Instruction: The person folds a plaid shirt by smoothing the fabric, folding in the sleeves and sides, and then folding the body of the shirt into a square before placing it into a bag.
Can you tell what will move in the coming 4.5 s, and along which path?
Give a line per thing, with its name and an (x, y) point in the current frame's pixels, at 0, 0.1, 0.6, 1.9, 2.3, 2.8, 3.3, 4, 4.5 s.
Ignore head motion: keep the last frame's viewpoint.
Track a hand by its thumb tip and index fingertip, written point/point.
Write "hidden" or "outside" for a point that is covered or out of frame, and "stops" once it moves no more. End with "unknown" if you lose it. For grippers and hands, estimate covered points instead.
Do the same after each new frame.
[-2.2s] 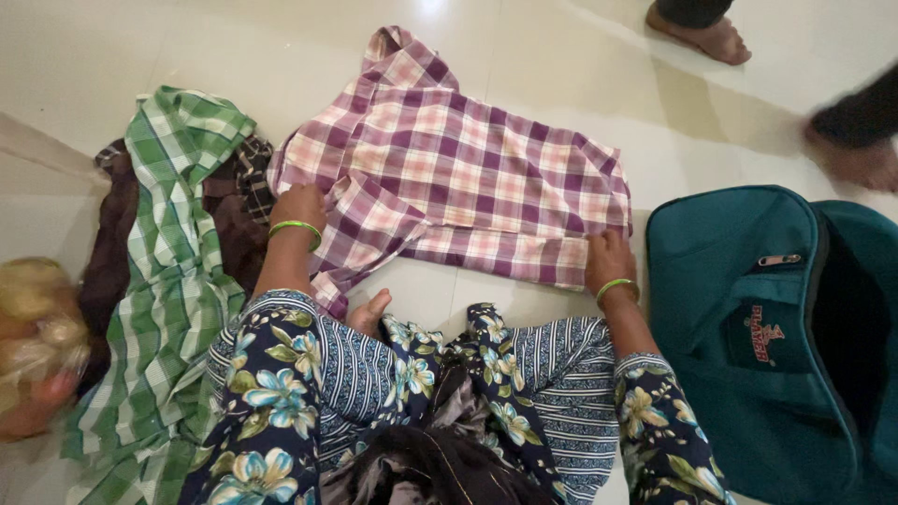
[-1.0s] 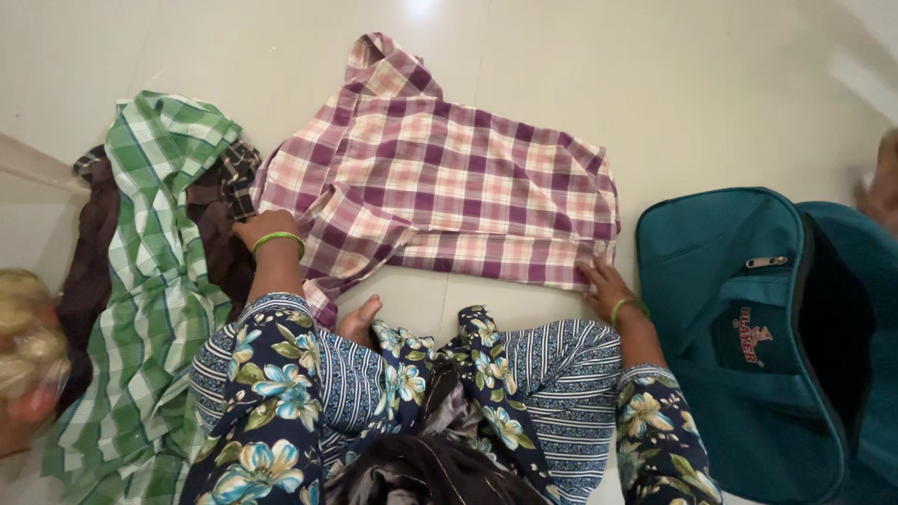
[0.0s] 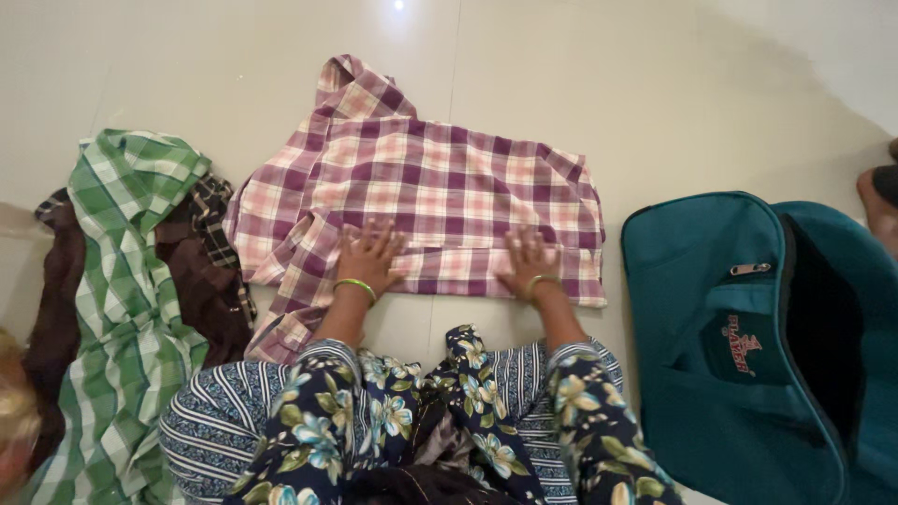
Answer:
purple and pink plaid shirt: (414, 202) (413, 204) (409, 205) (407, 205) (403, 210) (399, 223) stops
left hand: (405, 273)/(403, 234) (390, 269)/(385, 228) (384, 255)/(363, 210) (392, 225)/(384, 187) (358, 226)/(341, 187) (352, 242)/(333, 200) (351, 240)/(333, 199) (407, 220)/(392, 188) (386, 231)/(388, 196)
right hand: (491, 270)/(508, 232) (530, 268)/(547, 232) (481, 274)/(481, 237) (511, 236)/(524, 206) (516, 243)/(534, 213) (561, 214)/(575, 200) (561, 199)/(571, 198) (478, 212)/(482, 186) (524, 232)/(542, 202)

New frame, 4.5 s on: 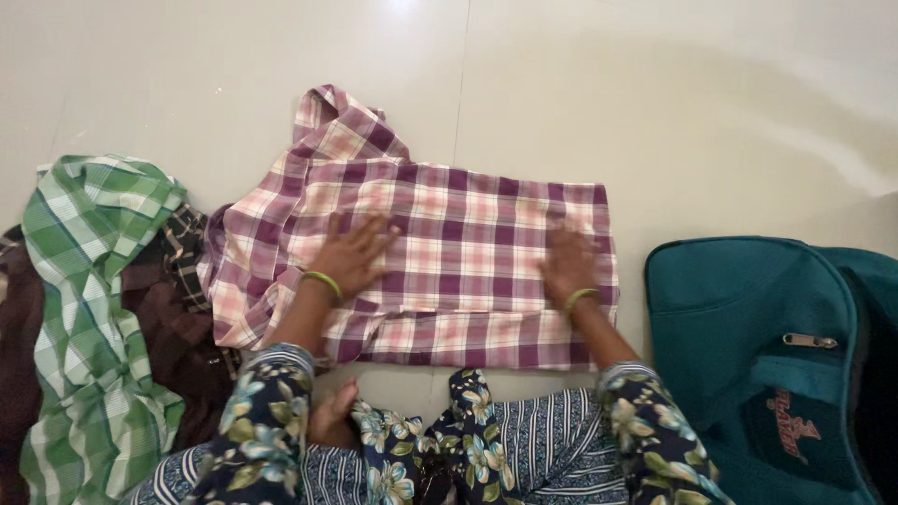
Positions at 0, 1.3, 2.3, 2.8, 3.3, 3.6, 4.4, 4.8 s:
left hand: (389, 265)/(391, 225) (377, 173)/(388, 155) (340, 128)/(329, 125) (374, 227)/(364, 209) (366, 174)/(358, 158) (348, 146)/(341, 144) (363, 238)/(359, 206) (290, 217)/(269, 178)
right hand: (539, 262)/(559, 229) (517, 257)/(538, 222) (514, 260)/(534, 225) (513, 260)/(535, 224) (515, 259)/(535, 225) (514, 259)/(535, 225) (518, 260)/(539, 225) (552, 249)/(579, 222)

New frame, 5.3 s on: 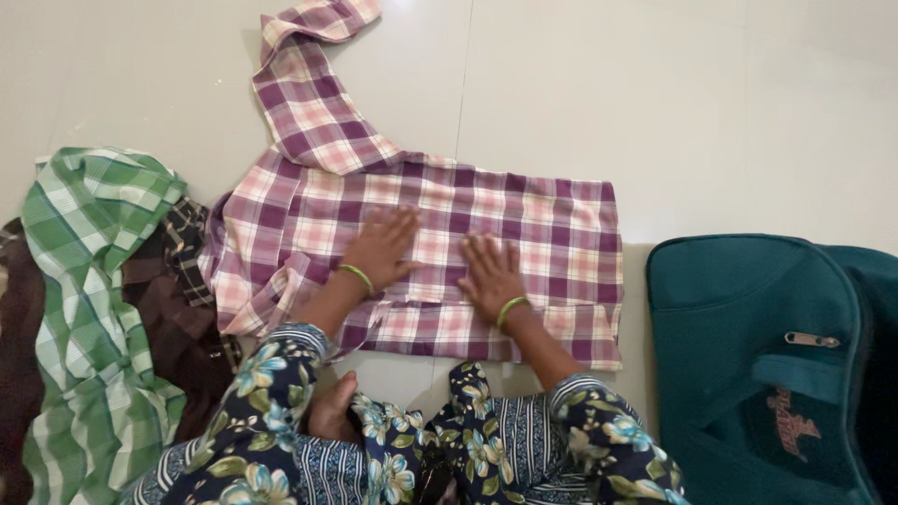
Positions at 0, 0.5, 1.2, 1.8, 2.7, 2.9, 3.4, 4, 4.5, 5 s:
purple and pink plaid shirt: (411, 248) (417, 249) (414, 252) (407, 260) (413, 251) (413, 249) (402, 290) (402, 314) (409, 296) (417, 271)
left hand: (421, 262)/(418, 217) (238, 218)/(206, 181) (232, 215)/(224, 205) (292, 286)/(290, 237) (279, 374)/(286, 349) (290, 332)/(286, 318) (352, 285)/(333, 289) (388, 338)/(385, 322) (304, 272)/(300, 263) (331, 271)/(300, 250)
right hand: (455, 279)/(465, 239) (565, 255)/(593, 231) (560, 271)/(590, 245) (469, 331)/(478, 281) (509, 343)/(516, 295) (509, 338)/(521, 296) (452, 361)/(460, 321) (405, 397)/(427, 344) (490, 344)/(483, 340) (689, 248)/(659, 255)

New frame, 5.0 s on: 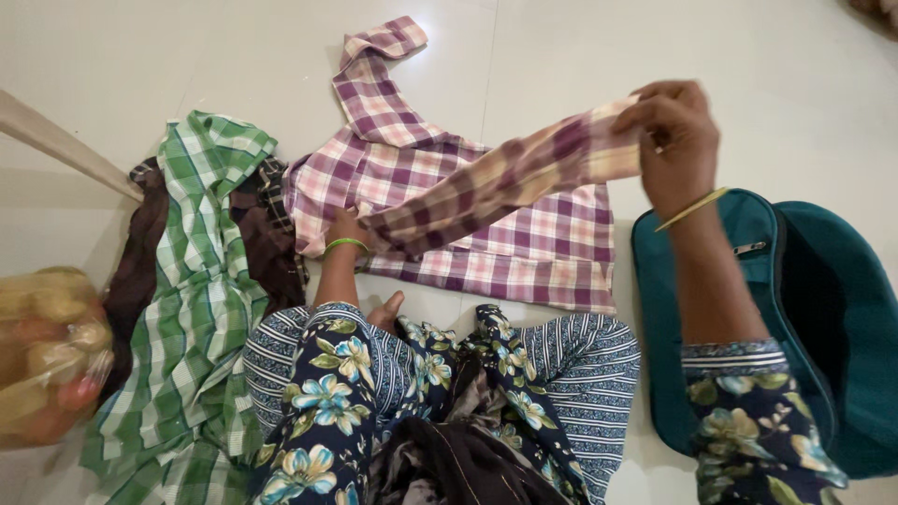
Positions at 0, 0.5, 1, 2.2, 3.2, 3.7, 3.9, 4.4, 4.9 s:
left hand: (366, 231)/(341, 213) (369, 236)/(362, 227) (406, 252)/(409, 249) (374, 214)/(372, 222) (369, 222)/(346, 214) (421, 223)/(382, 224) (409, 216)/(367, 209) (364, 207)/(361, 190) (404, 215)/(405, 194)
right hand: (642, 133)/(621, 131) (717, 123)/(692, 112) (626, 69)/(625, 62) (645, 250)/(643, 252) (643, 258)/(640, 256) (607, 187)/(599, 176) (639, 185)/(627, 184) (616, 241)/(624, 232) (642, 247)/(647, 231)

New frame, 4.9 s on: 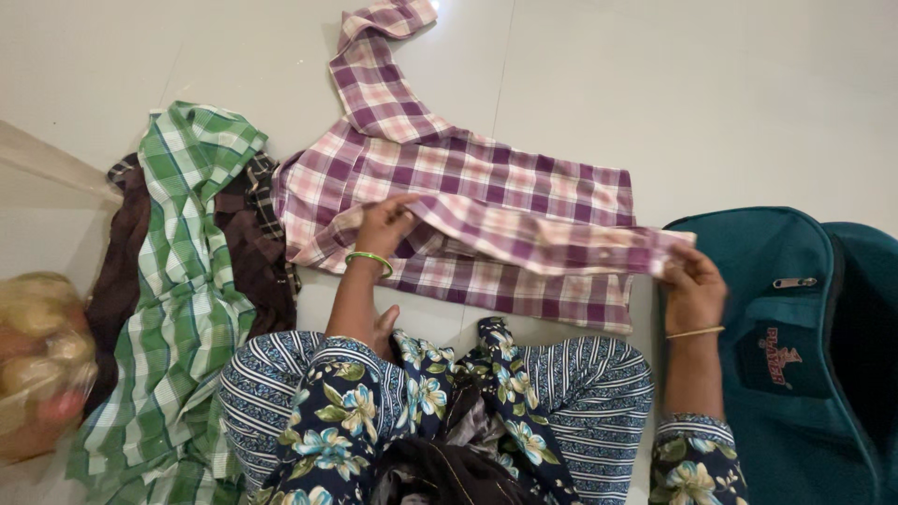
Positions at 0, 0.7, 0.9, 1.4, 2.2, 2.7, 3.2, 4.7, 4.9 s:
left hand: (409, 220)/(412, 197) (382, 227)/(361, 206) (375, 223)/(361, 206) (426, 232)/(400, 214) (365, 215)/(359, 211) (357, 242)/(342, 232) (363, 228)/(358, 229) (471, 280)/(467, 241) (461, 290)/(456, 243)
right hand: (665, 269)/(673, 251) (665, 263)/(670, 245) (672, 265)/(678, 245) (661, 276)/(663, 251) (592, 293)/(591, 278) (582, 301)/(577, 289) (581, 289)/(578, 278) (455, 297)/(469, 250) (450, 301)/(465, 252)

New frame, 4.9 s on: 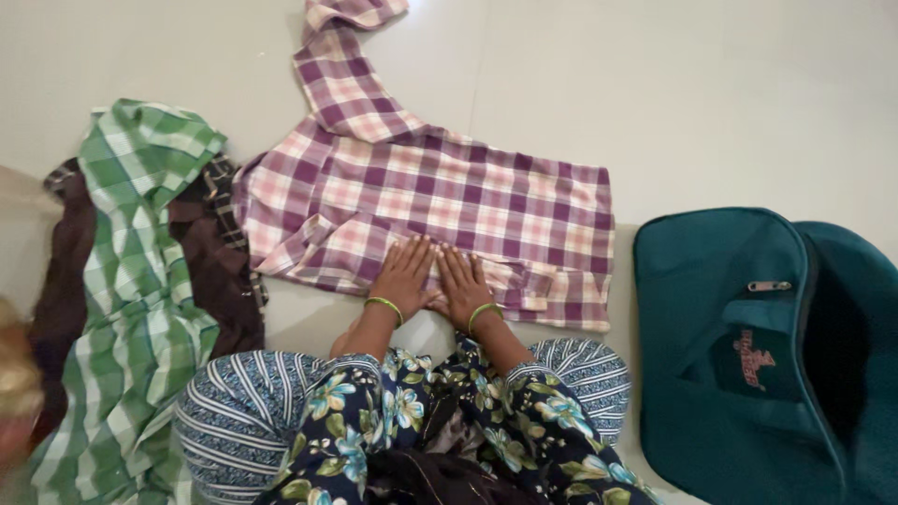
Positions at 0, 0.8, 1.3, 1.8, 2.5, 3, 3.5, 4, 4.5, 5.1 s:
left hand: (438, 292)/(432, 244) (362, 277)/(374, 231) (323, 296)/(334, 250) (415, 240)/(414, 200) (349, 167)/(349, 151) (358, 155)/(359, 143) (428, 216)/(425, 187) (327, 169)/(310, 131) (339, 124)/(328, 99) (331, 60)/(328, 49)
right hand: (428, 303)/(442, 253) (514, 317)/(506, 267) (555, 325)/(534, 291) (448, 273)/(449, 233) (534, 218)/(556, 197) (516, 188)/(529, 160) (458, 226)/(468, 192) (574, 228)/(604, 210) (575, 196)/(591, 168) (579, 198)/(584, 191)

